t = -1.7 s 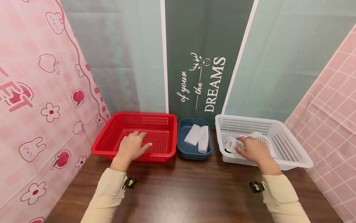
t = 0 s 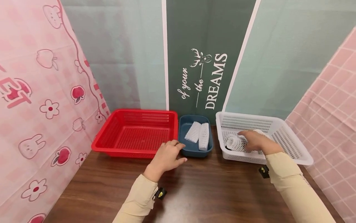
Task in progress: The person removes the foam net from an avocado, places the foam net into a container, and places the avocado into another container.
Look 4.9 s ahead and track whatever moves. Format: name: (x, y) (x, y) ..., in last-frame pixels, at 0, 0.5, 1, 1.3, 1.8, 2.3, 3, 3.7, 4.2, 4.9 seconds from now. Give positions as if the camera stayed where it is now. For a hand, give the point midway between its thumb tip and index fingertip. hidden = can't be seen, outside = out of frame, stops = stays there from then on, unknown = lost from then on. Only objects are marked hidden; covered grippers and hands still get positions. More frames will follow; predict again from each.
dark green avocado: (239, 144) (239, 144) (239, 144) (239, 144) (239, 144) (243, 134) (245, 134) (240, 139) (234, 144) (224, 147)
white foam net: (237, 144) (237, 144) (237, 144) (237, 144) (237, 143) (241, 133) (242, 133) (238, 139) (232, 144) (221, 147)
left hand: (189, 154) (199, 161) (205, 170) (204, 170) (204, 170) (203, 158) (200, 155) (180, 153) (170, 154) (160, 160)
right hand: (249, 143) (246, 144) (245, 146) (245, 147) (246, 148) (247, 134) (247, 134) (243, 141) (237, 145) (225, 149)

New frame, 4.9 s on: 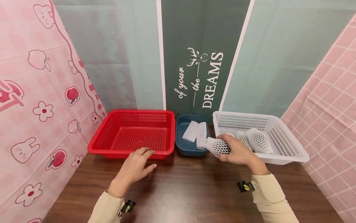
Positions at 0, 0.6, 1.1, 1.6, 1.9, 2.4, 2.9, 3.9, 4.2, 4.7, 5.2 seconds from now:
dark green avocado: (221, 147) (213, 151) (205, 156) (196, 163) (191, 164) (188, 165) (187, 166) (188, 166) (188, 166) (189, 166) (190, 168)
white foam net: (218, 146) (211, 151) (202, 156) (193, 162) (188, 164) (185, 164) (185, 166) (187, 166) (187, 166) (187, 166) (190, 168)
left hand: (158, 161) (154, 166) (151, 170) (150, 172) (152, 171) (158, 170) (159, 168) (170, 170) (174, 170) (175, 170) (179, 169)
right hand: (223, 148) (215, 152) (207, 158) (199, 164) (193, 166) (190, 167) (194, 164) (200, 167) (203, 168) stops

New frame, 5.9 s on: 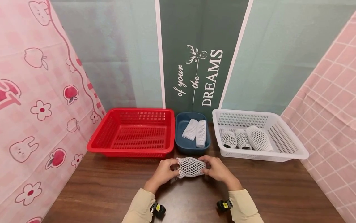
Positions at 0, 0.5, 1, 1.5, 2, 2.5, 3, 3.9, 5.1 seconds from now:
dark green avocado: (190, 167) (188, 168) (187, 168) (186, 168) (185, 167) (184, 167) (183, 167) (182, 168) (174, 168)
white foam net: (191, 167) (191, 168) (190, 168) (189, 169) (194, 167) (194, 168) (194, 167) (191, 168) (203, 167)
left hand: (183, 170) (183, 171) (180, 172) (181, 172) (184, 170) (183, 170) (184, 171) (186, 170) (175, 171)
right hand: (203, 168) (204, 169) (203, 169) (205, 170) (211, 168) (211, 169) (204, 165) (200, 169) (216, 167)

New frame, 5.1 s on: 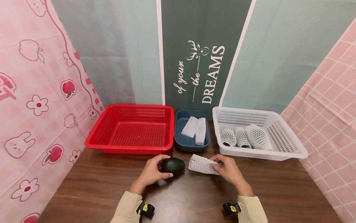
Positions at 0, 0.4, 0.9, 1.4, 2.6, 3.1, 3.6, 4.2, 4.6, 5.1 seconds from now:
dark green avocado: (173, 166) (173, 166) (171, 166) (164, 167) (158, 168) (155, 168) (155, 169) (156, 164) (158, 150) (162, 141)
white foam net: (203, 165) (203, 165) (202, 161) (199, 146) (189, 134) stops
left hand: (174, 169) (174, 169) (170, 169) (164, 171) (155, 170) (154, 170) (154, 170) (156, 164) (156, 150) (158, 138)
right hand: (215, 165) (215, 166) (213, 160) (210, 143) (197, 134) (197, 138) (199, 150) (196, 149) (191, 145) (188, 146)

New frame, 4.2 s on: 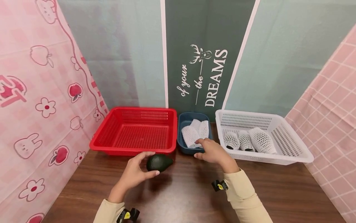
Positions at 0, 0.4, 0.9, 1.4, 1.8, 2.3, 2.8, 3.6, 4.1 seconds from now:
dark green avocado: (159, 163) (160, 150) (162, 142) (121, 144) stops
left hand: (159, 166) (159, 152) (161, 140) (164, 143) (174, 147) (183, 151) (189, 155) (199, 161) (206, 165)
right hand: (199, 151) (193, 147) (191, 148) (195, 150) (205, 149) (213, 147) (220, 146) (237, 146) (244, 145)

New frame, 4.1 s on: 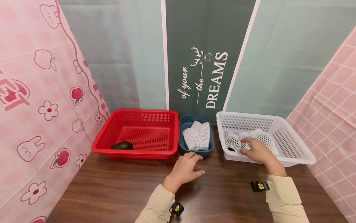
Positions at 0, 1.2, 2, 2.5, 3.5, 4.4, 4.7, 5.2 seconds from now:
avocado in white foam net: (264, 139) (260, 139) (259, 139) (264, 133) (255, 139) (234, 146) (227, 149) (213, 155)
left hand: (207, 167) (214, 172) (212, 173) (215, 163) (203, 167) (189, 170) (185, 171) (178, 170)
right hand: (245, 146) (266, 138) (265, 140) (269, 133) (261, 139) (239, 149) (232, 152) (218, 157)

